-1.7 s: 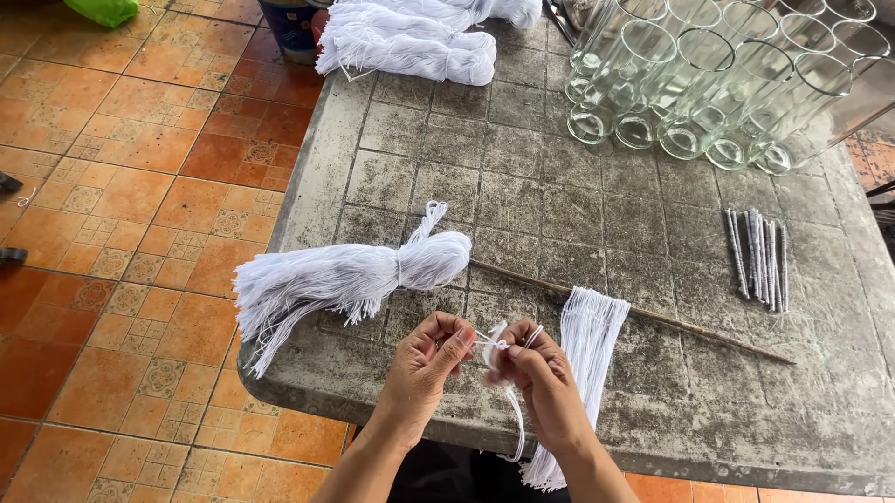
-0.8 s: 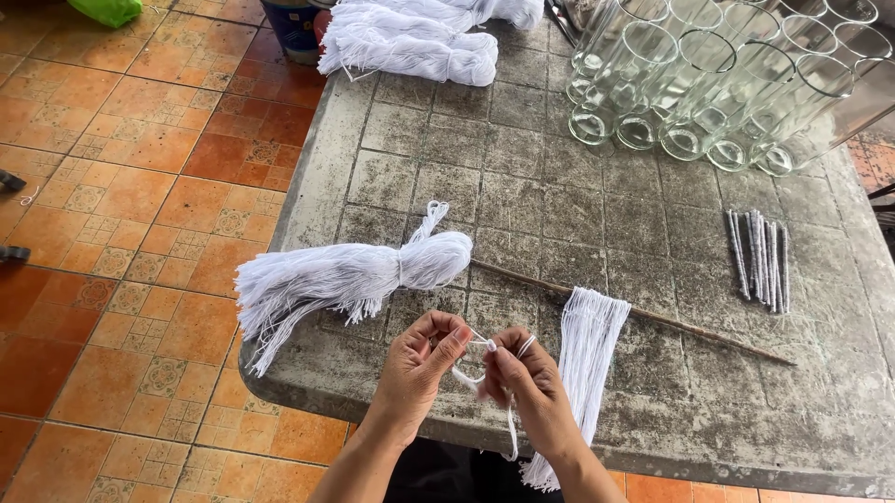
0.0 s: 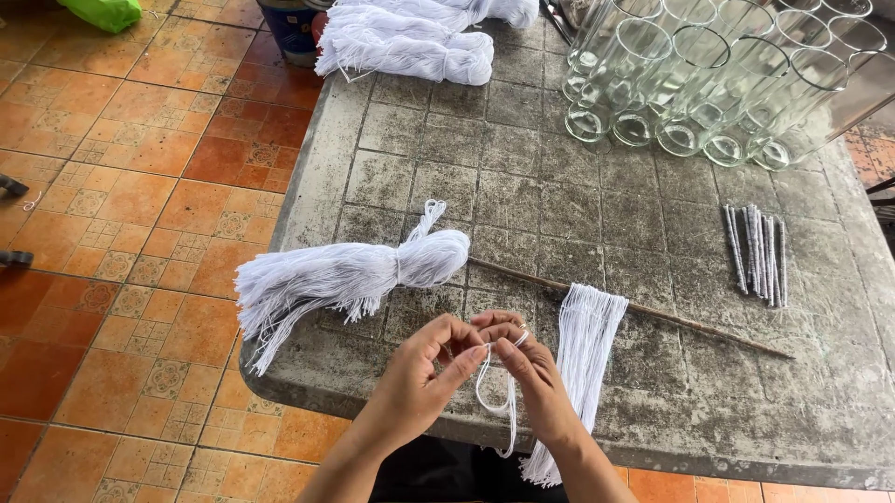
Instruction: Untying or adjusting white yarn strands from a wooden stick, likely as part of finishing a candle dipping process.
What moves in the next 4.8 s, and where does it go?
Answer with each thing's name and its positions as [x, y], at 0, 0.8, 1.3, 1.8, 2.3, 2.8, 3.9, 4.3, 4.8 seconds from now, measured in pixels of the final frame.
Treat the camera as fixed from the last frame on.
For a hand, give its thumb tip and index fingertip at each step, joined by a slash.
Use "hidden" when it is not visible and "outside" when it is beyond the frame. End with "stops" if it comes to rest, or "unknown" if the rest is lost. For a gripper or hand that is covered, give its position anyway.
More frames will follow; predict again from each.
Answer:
loose white yarn strands: [498, 380] [476, 362] [483, 331] [474, 349] [480, 336] [513, 368] [559, 414] [593, 362] [469, 369]
left hand: [483, 354]/[479, 363] [480, 402]/[485, 429] [386, 353]/[381, 339] [400, 289]/[406, 282] [410, 290]/[415, 278] [404, 290]/[412, 283] [548, 416]/[538, 405] [465, 397]/[472, 413] [424, 382]/[416, 367]
right hand: [501, 346]/[473, 347] [510, 298]/[442, 295] [482, 278]/[474, 288] [434, 287]/[441, 288] [458, 302]/[462, 311] [590, 405]/[593, 405] [554, 417]/[554, 412] [701, 347]/[708, 364] [444, 393]/[447, 367]

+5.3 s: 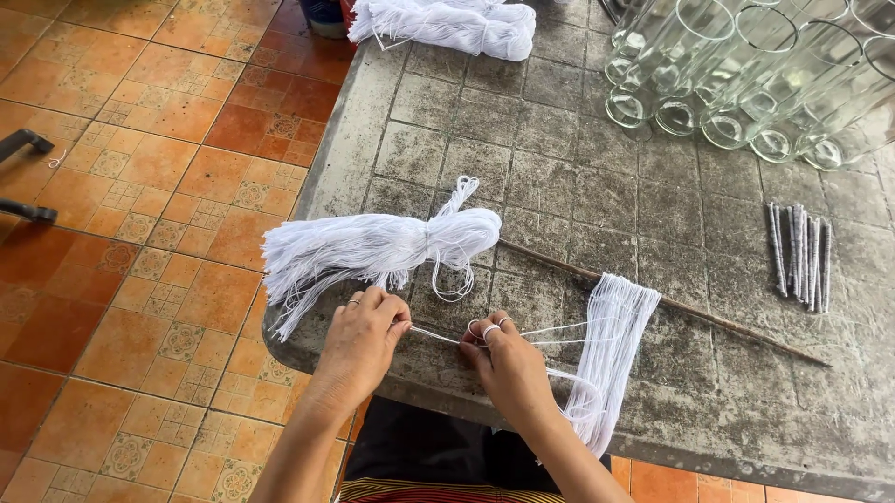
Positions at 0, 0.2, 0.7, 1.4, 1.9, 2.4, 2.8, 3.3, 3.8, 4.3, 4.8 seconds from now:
loose white yarn strands: [473, 341] [473, 341] [474, 340] [480, 338] [611, 303] [523, 324] [511, 371] [539, 352] [553, 365] [549, 363] [541, 363]
left hand: [408, 324]/[403, 324] [394, 321]/[394, 321] [398, 318]/[394, 318] [434, 333]/[434, 327] [448, 319]/[466, 326] [494, 337]/[495, 337] [501, 368]/[513, 370] [559, 387]/[550, 427] [550, 327]/[540, 325] [551, 338]/[542, 343] [519, 311]/[526, 321]
right hand: [465, 345]/[470, 350] [467, 344]/[472, 348] [467, 344]/[474, 345] [440, 351]/[439, 316] [718, 295]/[739, 290] [500, 334]/[501, 324] [517, 388]/[511, 378] [560, 323]/[559, 323] [558, 349]/[559, 340] [564, 324]/[568, 331] [553, 340]/[551, 343]

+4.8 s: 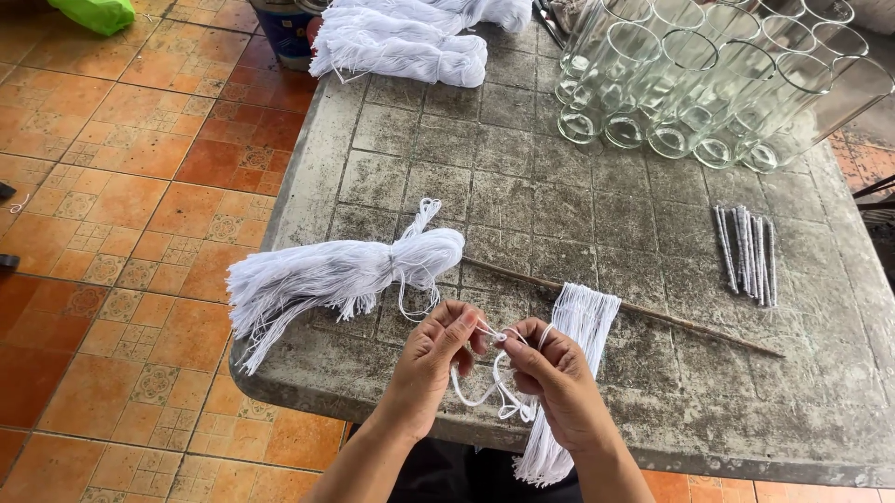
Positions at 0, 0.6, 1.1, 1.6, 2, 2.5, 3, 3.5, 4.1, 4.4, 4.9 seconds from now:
loose white yarn strands: [499, 366] [502, 382] [487, 391] [491, 366] [463, 372] [457, 379] [542, 380] [552, 313] [465, 330] [444, 330] [445, 330]
left hand: [474, 317]/[482, 326] [495, 342]/[488, 348] [488, 331]/[483, 320] [486, 377]/[485, 377] [430, 402]/[398, 422] [396, 290]/[404, 283] [399, 277]/[416, 269] [433, 333]/[444, 305] [426, 345]/[417, 342] [393, 330]/[388, 328] [378, 341]/[369, 332]
right hand: [510, 344]/[510, 347] [504, 346]/[498, 338] [493, 344]/[482, 344] [507, 304]/[484, 301] [507, 287]/[492, 292] [423, 304]/[429, 302] [614, 364]/[606, 397] [623, 304]/[630, 310] [439, 350]/[442, 336] [444, 344]/[452, 342] [447, 341]/[453, 340]

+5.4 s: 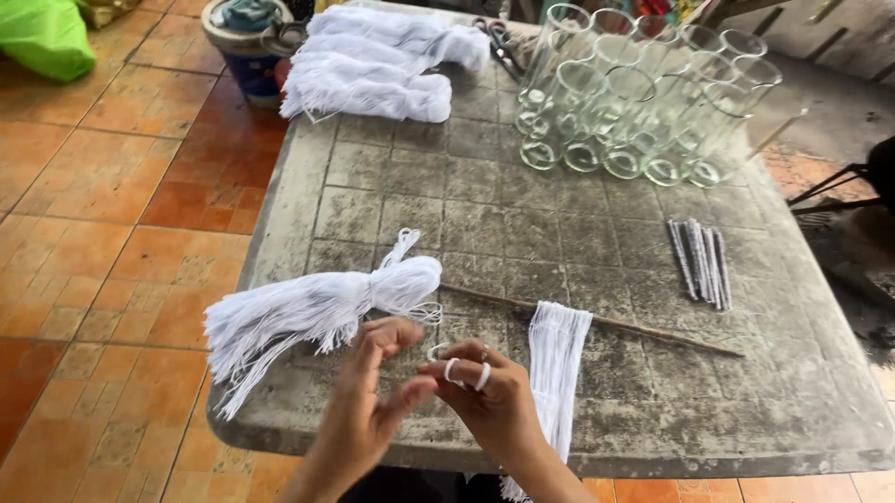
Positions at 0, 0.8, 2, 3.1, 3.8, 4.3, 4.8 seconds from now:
loose white yarn strands: [454, 367] [475, 358] [492, 370] [466, 377] [475, 371] [463, 384] [474, 362]
left hand: [433, 385]/[423, 339] [445, 378]/[438, 369] [494, 425]/[485, 429] [447, 361]/[455, 372] [447, 380]/[449, 387] [442, 369]/[441, 377] [463, 379]/[464, 376]
right hand: [428, 382]/[426, 374] [453, 379]/[454, 375] [485, 356]/[486, 354] [478, 365]/[475, 377] [483, 364]/[459, 355] [447, 392]/[445, 384] [472, 369]/[472, 365]

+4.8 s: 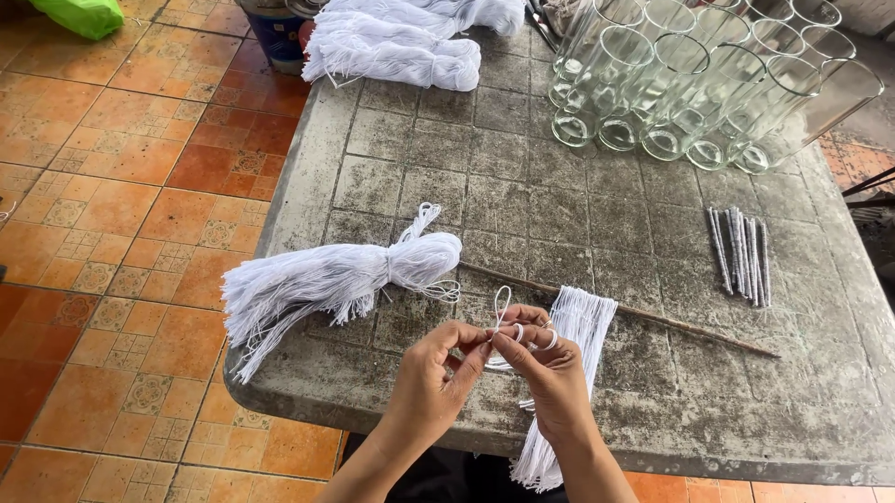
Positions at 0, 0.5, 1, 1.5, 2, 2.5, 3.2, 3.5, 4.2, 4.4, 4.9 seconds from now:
loose white yarn strands: [502, 335] [500, 340] [505, 346] [504, 349] [507, 344] [505, 346] [462, 367] [458, 370] [525, 362] [515, 346] [499, 355]
left hand: [491, 352]/[492, 349] [481, 348]/[486, 348] [474, 347]/[478, 358] [486, 341]/[488, 345] [474, 351]/[481, 368] [442, 366]/[419, 303] [416, 321]/[424, 302] [403, 300]/[410, 286] [446, 303]/[460, 279] [485, 353]/[506, 315] [355, 365]/[354, 345]
right hand: [500, 342]/[500, 338] [494, 342]/[500, 349] [496, 340]/[500, 341] [491, 353]/[493, 342] [527, 337]/[506, 321] [573, 331]/[579, 359] [444, 291]/[455, 283] [452, 295]/[447, 296] [527, 377]/[533, 377] [545, 313]/[545, 321] [532, 336]/[543, 343]

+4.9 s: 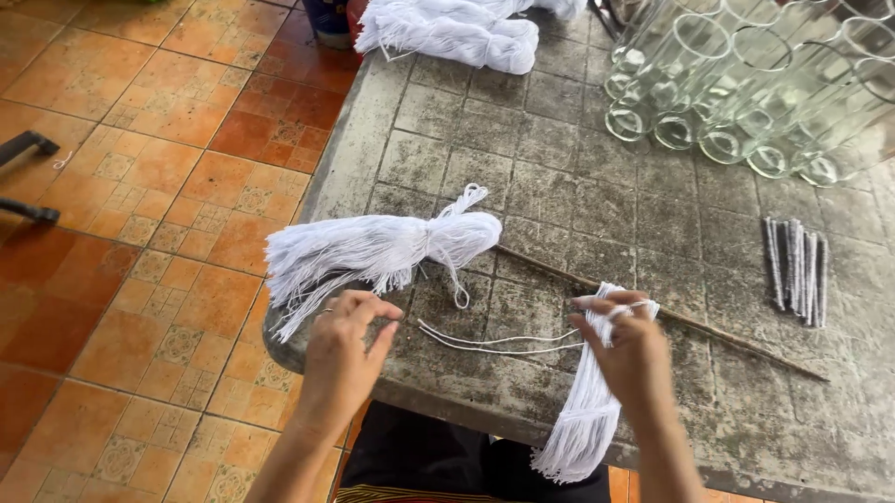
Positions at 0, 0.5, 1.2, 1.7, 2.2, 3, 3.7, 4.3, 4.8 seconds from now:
loose white yarn strands: [538, 342] [487, 353] [544, 340] [547, 337] [591, 307] [538, 324] [541, 343] [546, 339] [555, 346]
left hand: [396, 334]/[397, 315] [430, 337]/[425, 331] [513, 344]/[513, 319] [527, 352]/[536, 309] [434, 314]/[438, 303] [505, 350]/[501, 351] [522, 359]/[526, 357] [534, 361]/[530, 357] [551, 368]/[531, 350]
right hand: [575, 327]/[586, 335] [526, 317]/[521, 348] [518, 346]/[514, 339] [523, 344]/[521, 332] [693, 309]/[696, 321] [527, 327]/[525, 310] [530, 350]/[521, 340] [549, 332]/[552, 332] [542, 335]/[547, 323]

